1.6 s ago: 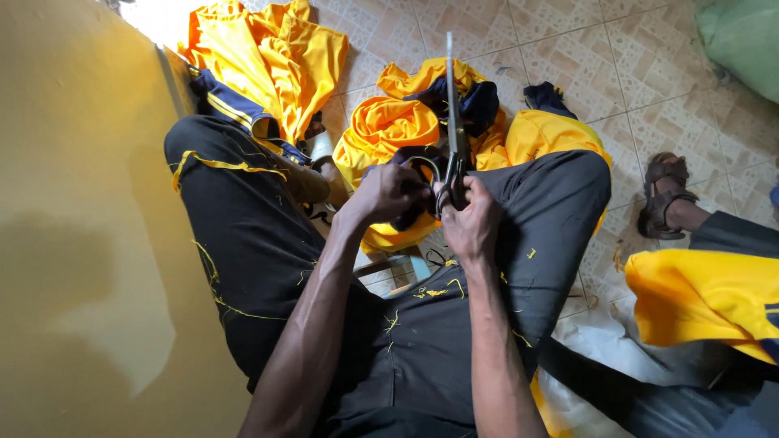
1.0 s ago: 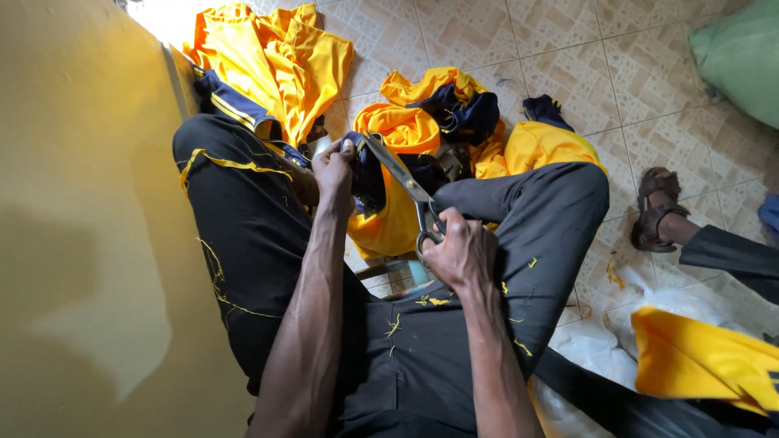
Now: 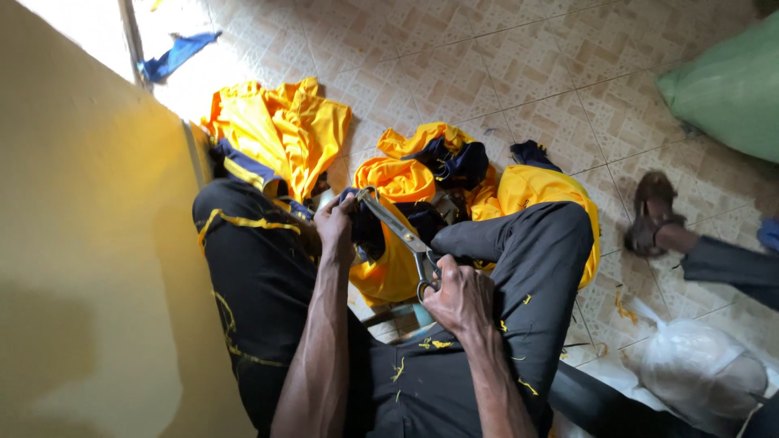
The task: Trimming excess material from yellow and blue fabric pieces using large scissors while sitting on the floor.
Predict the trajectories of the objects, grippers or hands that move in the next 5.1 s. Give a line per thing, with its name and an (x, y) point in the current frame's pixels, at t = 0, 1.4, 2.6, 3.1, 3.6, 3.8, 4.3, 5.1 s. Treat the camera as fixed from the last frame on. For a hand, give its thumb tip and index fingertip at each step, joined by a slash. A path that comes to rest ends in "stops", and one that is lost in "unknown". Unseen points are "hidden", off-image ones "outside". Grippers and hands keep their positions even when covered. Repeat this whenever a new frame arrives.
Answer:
large black-handled scissors: (413, 241) (476, 192) (441, 199) (472, 193) (435, 203) (418, 217) (404, 231) (410, 233)
yellow jersey with navy striped collar: (382, 243) (432, 251) (419, 240) (425, 248) (399, 236) (378, 236) stops
left hand: (353, 193)/(349, 191) (444, 272)/(431, 264) (428, 197)/(428, 211) (439, 244)/(432, 246) (372, 182)/(374, 177) (352, 187)/(349, 175) (349, 192)/(348, 178) (360, 192)/(353, 169)
right hand: (436, 292)/(440, 273) (452, 241)/(467, 234) (422, 250)/(437, 241) (440, 234)/(454, 234) (418, 242)/(438, 248) (412, 261)/(445, 260) (404, 276)/(433, 265) (408, 273)/(438, 265)

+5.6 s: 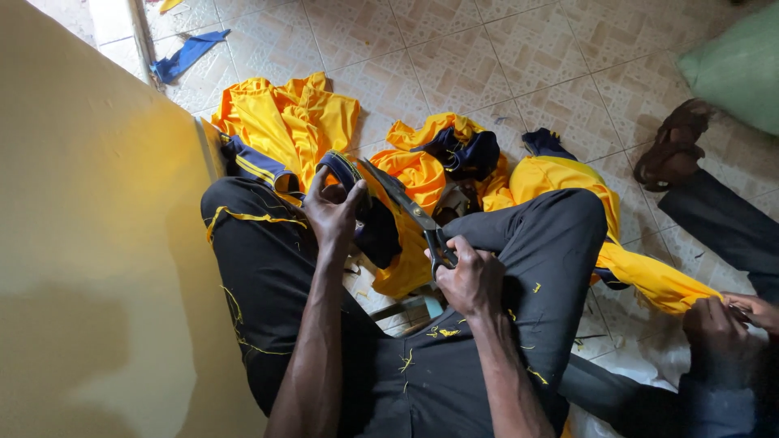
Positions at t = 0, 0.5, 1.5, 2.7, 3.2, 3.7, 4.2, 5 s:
large black-handled scissors: (421, 219) (414, 225) (417, 222) (430, 219) (442, 199) (454, 189) (434, 202) (419, 216)
yellow jersey with navy striped collar: (382, 229) (381, 228) (381, 228) (395, 231) (414, 224) (413, 226) (395, 227) (379, 228)
left hand: (365, 182)/(331, 159) (351, 178)/(340, 167) (344, 171)/(344, 172) (389, 203)/(370, 182) (411, 216)/(405, 190) (434, 223)/(438, 210) (377, 182)/(368, 168) (353, 180)/(336, 163)
right hand: (430, 255)/(449, 250) (445, 279)/(446, 257) (450, 275)/(450, 256) (451, 263)/(455, 247) (455, 251)/(459, 232) (450, 239)/(454, 231) (425, 239)/(447, 244) (427, 258)/(444, 250)

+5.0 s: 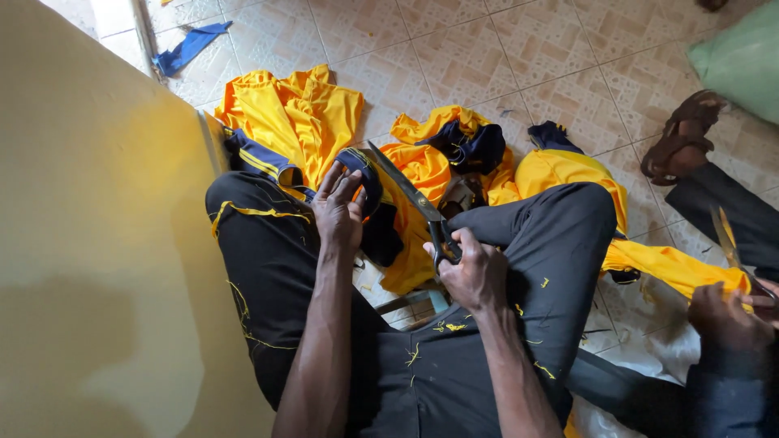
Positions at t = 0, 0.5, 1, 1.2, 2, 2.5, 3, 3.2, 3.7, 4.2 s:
large black-handled scissors: (427, 211) (423, 215) (424, 215) (421, 220) (428, 214) (464, 186) (467, 181) (470, 178) (460, 188) (447, 193)
yellow jersey with navy striped collar: (387, 223) (387, 228) (388, 228) (388, 229) (388, 228) (412, 231) (419, 236) (418, 235) (414, 226) (411, 228)
left hand: (361, 175)/(343, 157) (361, 175)/(344, 160) (359, 176)/(343, 163) (360, 176)/(344, 161) (364, 181)/(353, 163) (431, 232)/(447, 209) (421, 225)/(419, 218) (421, 209)/(420, 224) (410, 218)/(405, 196) (408, 199)/(401, 193)
right hand: (435, 254)/(452, 245) (435, 259)/(453, 251) (450, 266)/(454, 250) (449, 271)/(452, 253) (448, 258)/(456, 250) (459, 237)/(471, 235) (455, 238)/(466, 238) (456, 222)/(471, 229) (449, 227)/(466, 231) (446, 228)/(459, 224)

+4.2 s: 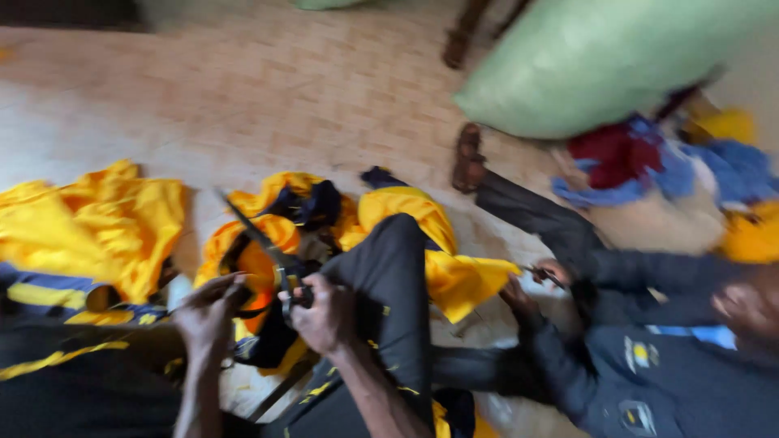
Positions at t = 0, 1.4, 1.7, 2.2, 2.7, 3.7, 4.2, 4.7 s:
large black-handled scissors: (279, 259) (266, 281) (276, 285) (263, 294) (266, 297) (273, 294) (273, 296) (283, 273)
yellow jersey with navy striped collar: (256, 304) (231, 295) (244, 308) (231, 307) stops
left hand: (246, 277)/(238, 272) (171, 273)/(172, 274) (183, 270)/(182, 271) (179, 270)/(182, 270) (174, 270)/(180, 270) (158, 273)/(162, 271) (164, 273)/(154, 275) (184, 275)/(163, 275)
right hand: (288, 292)/(301, 284) (302, 321)/(305, 306) (304, 322)/(307, 301) (308, 332)/(304, 311) (309, 334)/(305, 312) (311, 330)/(311, 312) (308, 331)/(310, 318) (294, 310)/(316, 305)

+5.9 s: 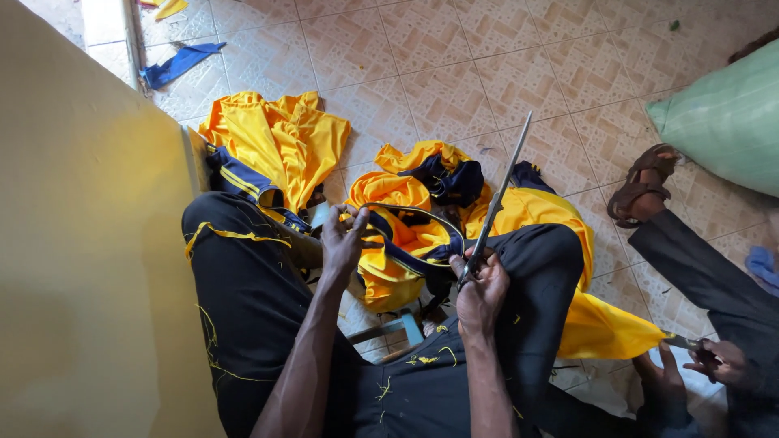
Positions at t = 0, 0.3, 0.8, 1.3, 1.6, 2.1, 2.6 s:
large black-handled scissors: (489, 220) (492, 220) (471, 216) (461, 214) (413, 246) (416, 247) (450, 224)
yellow jersey with navy striped collar: (396, 249) (397, 250) (404, 261) (402, 262) (381, 256) (375, 257) (399, 256)
left hand: (368, 206)/(361, 213) (366, 208)/(359, 207) (400, 248)/(394, 216) (399, 219)/(404, 229) (361, 203)/(362, 199) (360, 204)/(361, 196) (387, 213)/(387, 202)
right hand: (452, 257)/(467, 254) (452, 255)/(468, 253) (439, 262)/(456, 256) (443, 249)/(457, 256) (413, 288)/(441, 283) (444, 300)/(445, 283) (434, 260)/(454, 272)

